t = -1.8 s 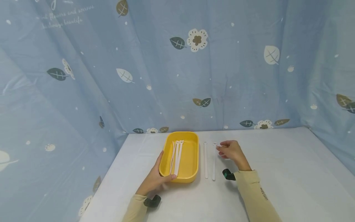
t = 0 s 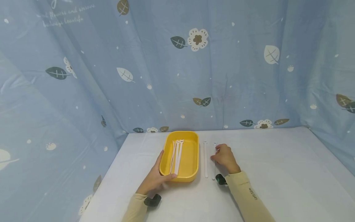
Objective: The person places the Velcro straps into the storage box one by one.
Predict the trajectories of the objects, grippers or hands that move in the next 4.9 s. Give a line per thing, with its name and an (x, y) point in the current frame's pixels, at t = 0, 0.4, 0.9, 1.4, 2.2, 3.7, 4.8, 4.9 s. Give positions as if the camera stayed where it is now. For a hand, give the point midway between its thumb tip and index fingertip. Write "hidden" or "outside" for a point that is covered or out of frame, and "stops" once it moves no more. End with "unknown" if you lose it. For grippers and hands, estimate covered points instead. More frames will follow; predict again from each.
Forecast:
white Velcro strap: (215, 162) (215, 162) (217, 161) (217, 161) (214, 162) (206, 154) (196, 149) (195, 149)
right hand: (214, 155) (215, 155) (218, 155) (218, 156) (214, 154) (207, 148) (197, 143) (196, 143)

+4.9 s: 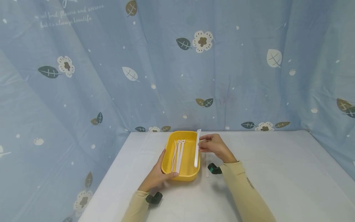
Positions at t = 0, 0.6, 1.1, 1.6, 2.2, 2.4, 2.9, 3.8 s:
white Velcro strap: (197, 149) (193, 148) (189, 150) (187, 151) (185, 152) (185, 152) (183, 154) (181, 157)
right hand: (198, 143) (193, 143) (190, 145) (187, 146) (185, 146) (185, 147) (187, 151) (184, 151)

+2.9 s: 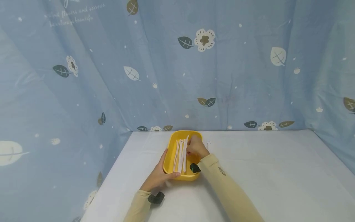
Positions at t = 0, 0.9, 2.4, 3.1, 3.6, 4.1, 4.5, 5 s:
right hand: (189, 150) (186, 151) (207, 139) (211, 146) (210, 151) (209, 153) stops

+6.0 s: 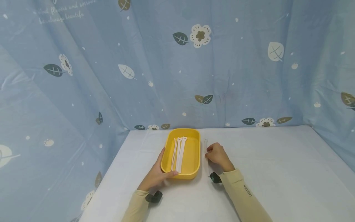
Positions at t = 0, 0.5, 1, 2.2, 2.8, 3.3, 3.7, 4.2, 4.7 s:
white Velcro strap: (207, 158) (208, 158) (207, 157) (206, 151) (202, 149) (199, 146) (196, 146) (193, 146) (190, 147)
right hand: (206, 155) (206, 153) (205, 151) (205, 146) (202, 145) (199, 142) (196, 142) (193, 142) (190, 143)

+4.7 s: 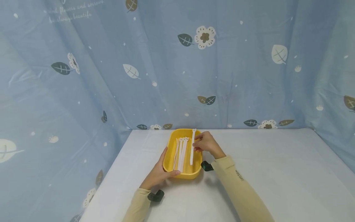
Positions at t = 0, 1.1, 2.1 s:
white Velcro strap: (192, 147) (189, 150) (187, 156)

